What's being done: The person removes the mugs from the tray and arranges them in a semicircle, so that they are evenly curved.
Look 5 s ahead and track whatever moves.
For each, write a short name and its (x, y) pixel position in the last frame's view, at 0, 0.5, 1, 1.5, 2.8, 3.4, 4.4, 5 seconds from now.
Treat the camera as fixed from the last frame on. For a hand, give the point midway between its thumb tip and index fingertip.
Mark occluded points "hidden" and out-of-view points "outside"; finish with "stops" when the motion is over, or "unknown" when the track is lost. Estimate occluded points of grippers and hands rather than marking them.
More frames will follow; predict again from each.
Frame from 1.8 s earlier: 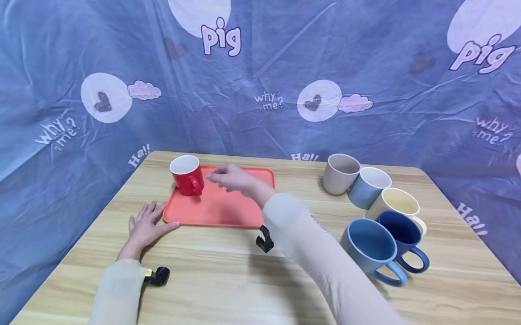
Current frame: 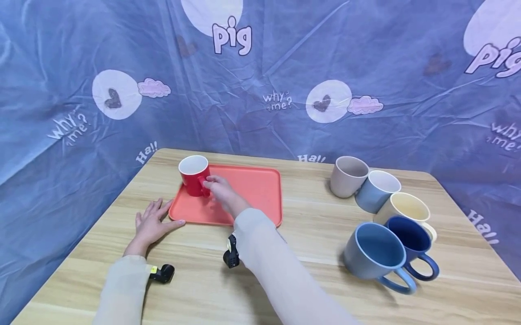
red mug with white interior: (195, 175) (203, 183) (211, 189) (219, 190) (285, 202) (303, 222) (320, 236) (326, 237)
right hand: (206, 182) (215, 190) (224, 195) (235, 196) (298, 224) (315, 248) (327, 262) (331, 261)

